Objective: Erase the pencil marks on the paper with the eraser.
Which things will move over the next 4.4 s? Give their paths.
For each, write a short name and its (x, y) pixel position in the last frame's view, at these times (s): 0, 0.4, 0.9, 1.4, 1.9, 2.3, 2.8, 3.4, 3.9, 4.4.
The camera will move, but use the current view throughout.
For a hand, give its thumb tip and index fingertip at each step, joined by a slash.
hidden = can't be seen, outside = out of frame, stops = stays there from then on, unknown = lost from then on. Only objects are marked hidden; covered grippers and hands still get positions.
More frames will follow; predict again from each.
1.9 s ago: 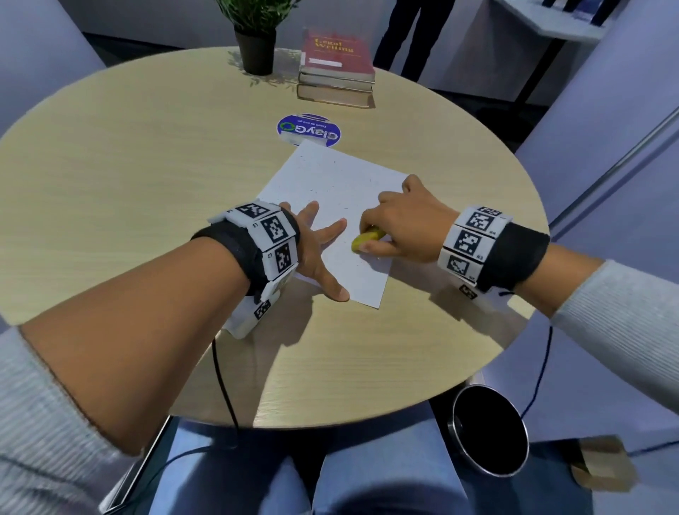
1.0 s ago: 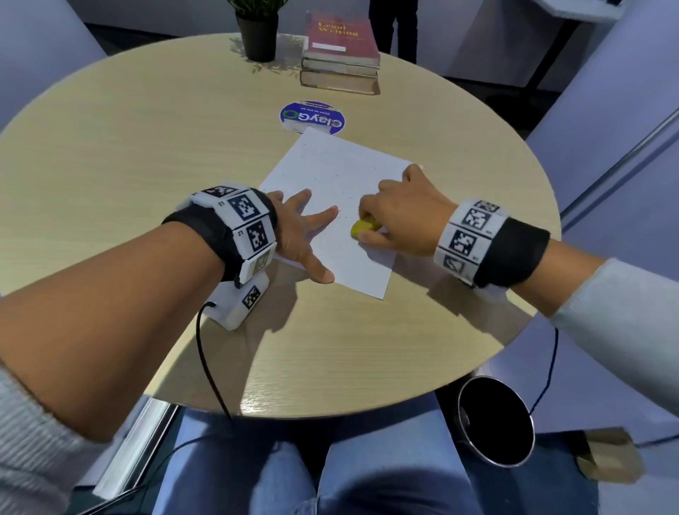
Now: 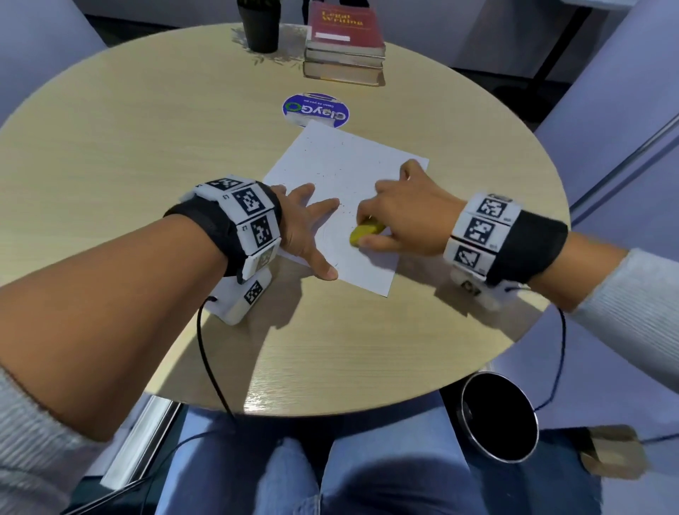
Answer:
yellow eraser: (365, 233) (351, 242) (357, 225) (355, 215) (345, 223) (337, 223) (346, 204) (339, 214) (356, 189) (356, 216)
left hand: (337, 278)/(333, 197) (346, 278)/(317, 192) (339, 274)/(317, 190) (338, 272)/(317, 190) (340, 273)/(317, 190) (339, 271)/(319, 190) (339, 273)/(318, 191) (337, 272)/(319, 190) (340, 263)/(317, 184) (322, 258)/(323, 186)
right hand: (354, 237)/(366, 223) (348, 242)/(362, 228) (347, 236)/(357, 218) (343, 223)/(354, 206) (336, 230)/(347, 213) (333, 226)/(344, 211) (336, 213)/(349, 198) (332, 220)/(343, 206) (347, 197)/(344, 181) (347, 216)/(353, 209)

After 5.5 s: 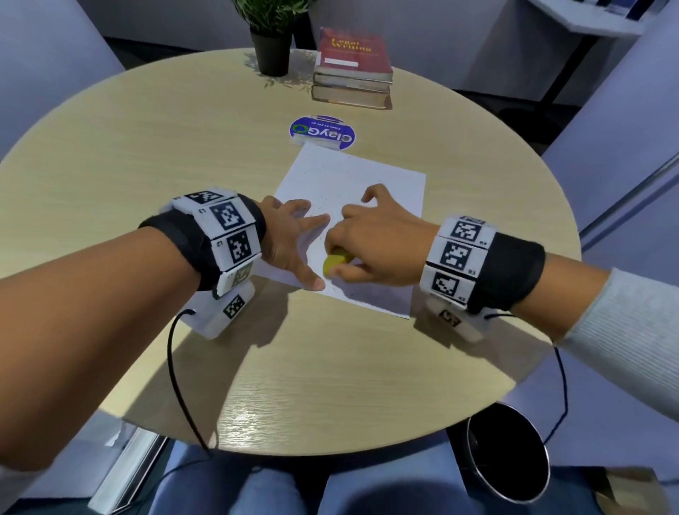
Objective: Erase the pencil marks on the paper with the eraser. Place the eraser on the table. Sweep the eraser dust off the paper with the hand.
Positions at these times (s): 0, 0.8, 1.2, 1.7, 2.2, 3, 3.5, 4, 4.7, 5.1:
yellow eraser: (336, 262) (474, 199) (488, 201) (491, 208) stops
white sheet of paper: (345, 222) (331, 221) (327, 221) (327, 221) (327, 221) (279, 255) stops
left hand: (334, 294)/(325, 214) (330, 276)/(311, 211) (320, 219)/(308, 143) (257, 254)/(251, 243) (261, 369)/(226, 316) (185, 412)/(214, 389) (207, 426)/(218, 382) (252, 466)/(221, 370) (244, 471)/(217, 387) (147, 454)/(218, 388)
right hand: (336, 261)/(348, 255) (469, 203)/(477, 199) (484, 203)/(499, 199) (387, 325)/(371, 282) (389, 361)/(393, 297) (205, 406)/(258, 302) (190, 416)/(246, 330) (222, 447)/(264, 325) (332, 343)/(375, 263) (274, 352)/(313, 275)

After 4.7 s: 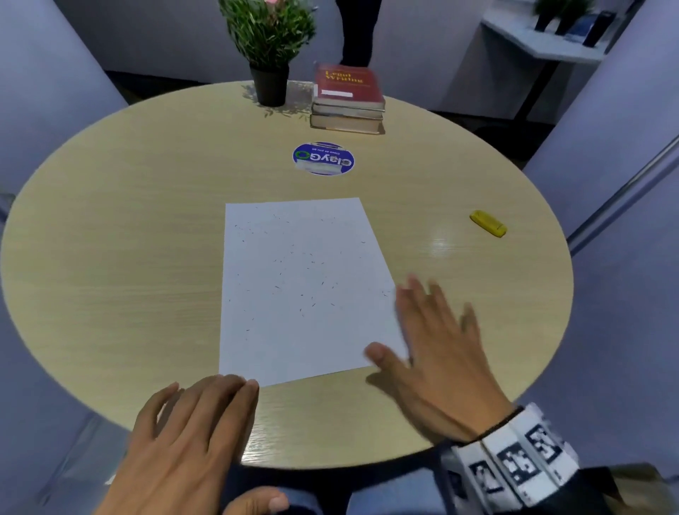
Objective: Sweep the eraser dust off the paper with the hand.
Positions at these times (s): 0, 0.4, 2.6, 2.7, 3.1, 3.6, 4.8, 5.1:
white sheet of paper: (303, 280) (303, 280) (307, 295) (305, 296) (305, 296) (305, 296) (309, 308) (308, 312)
left hand: (288, 484)/(247, 406) (178, 479)/(246, 408) (12, 508)/(117, 417) unknown
right hand: (366, 353)/(392, 278) (314, 365)/(334, 291) unknown

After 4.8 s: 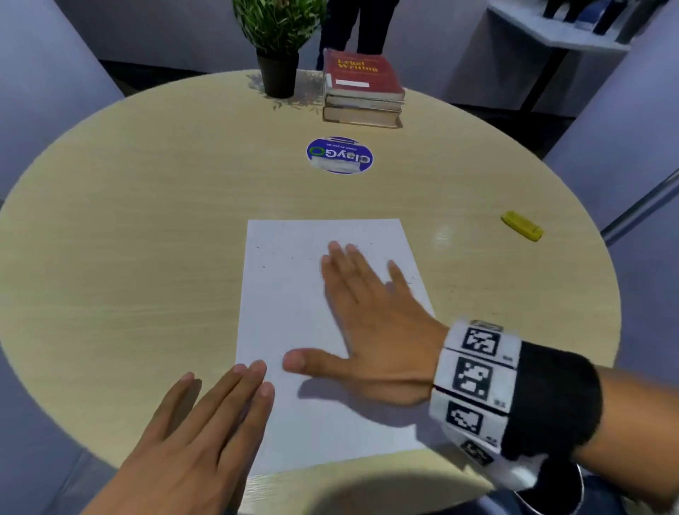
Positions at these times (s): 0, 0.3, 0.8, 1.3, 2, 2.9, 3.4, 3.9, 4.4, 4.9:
left hand: (236, 442)/(259, 382) (253, 441)/(260, 387) (255, 395)/(237, 329) (258, 396)/(248, 320) (260, 399)/(246, 325) (259, 394)/(240, 323) (255, 395)/(241, 328) (257, 398)/(242, 326) (246, 399)/(248, 311) (234, 396)/(250, 306)
right hand: (287, 359)/(320, 260) (316, 351)/(333, 274) (302, 358)/(311, 281) (240, 362)/(245, 279) (336, 278)/(380, 230) (232, 274)/(274, 229) (203, 303)/(231, 249) (221, 288)/(269, 229) (316, 340)/(342, 263) (396, 401)/(392, 301)

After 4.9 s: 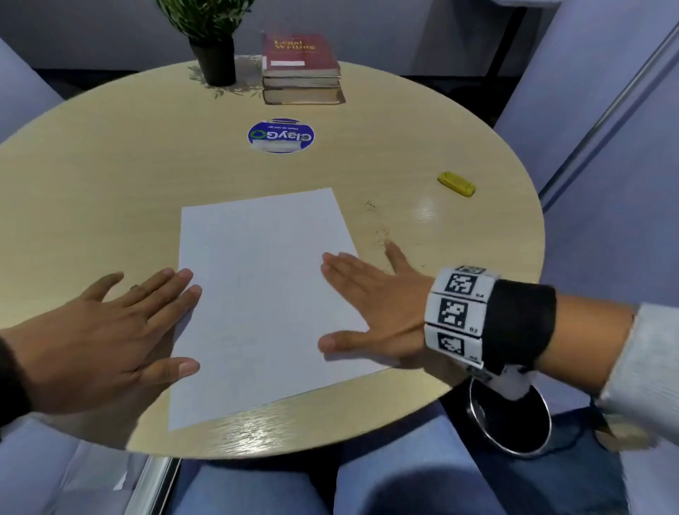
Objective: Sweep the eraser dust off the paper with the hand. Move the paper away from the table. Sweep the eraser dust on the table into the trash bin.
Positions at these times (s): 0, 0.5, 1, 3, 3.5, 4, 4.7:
black trash bin with metal rim: (510, 416) (510, 416) (510, 416) (510, 416) hidden hidden (555, 381)
left hand: (184, 367)/(194, 286) (171, 354)/(168, 285) (157, 326)/(171, 262) unknown
right hand: (321, 349)/(324, 264) (360, 304)/(373, 231) (302, 310)/(319, 236) unknown

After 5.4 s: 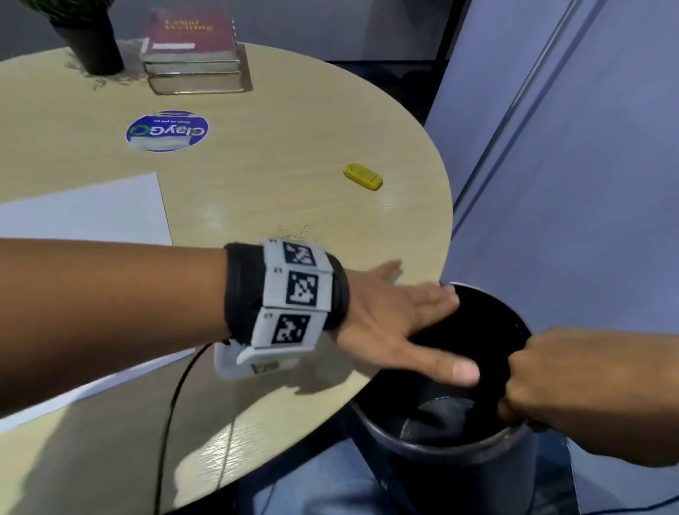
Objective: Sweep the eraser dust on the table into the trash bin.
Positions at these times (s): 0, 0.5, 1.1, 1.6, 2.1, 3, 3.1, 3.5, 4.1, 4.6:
black trash bin with metal rim: (448, 393) (440, 398) (445, 402) (440, 407) (450, 393) (441, 413) (440, 413) (442, 415) (443, 416) (452, 414)
left hand: (462, 361)/(453, 288) (395, 296)/(361, 229) (464, 411)/(431, 292) (480, 394)/(459, 289) (473, 457)/(473, 345) (390, 319)/(336, 241) (411, 369)/(362, 266) (330, 307)/(298, 232) (353, 325)/(300, 244) outside/(447, 361)
right hand: (528, 393)/(528, 421) (515, 397)/(525, 426) (524, 403)/(537, 434) (515, 412)/(521, 435) (519, 411)/(531, 437) (507, 412)/(533, 444) (505, 413)/(524, 444) (501, 413)/(525, 448) (503, 408)/(532, 442) (504, 411)/(532, 438)

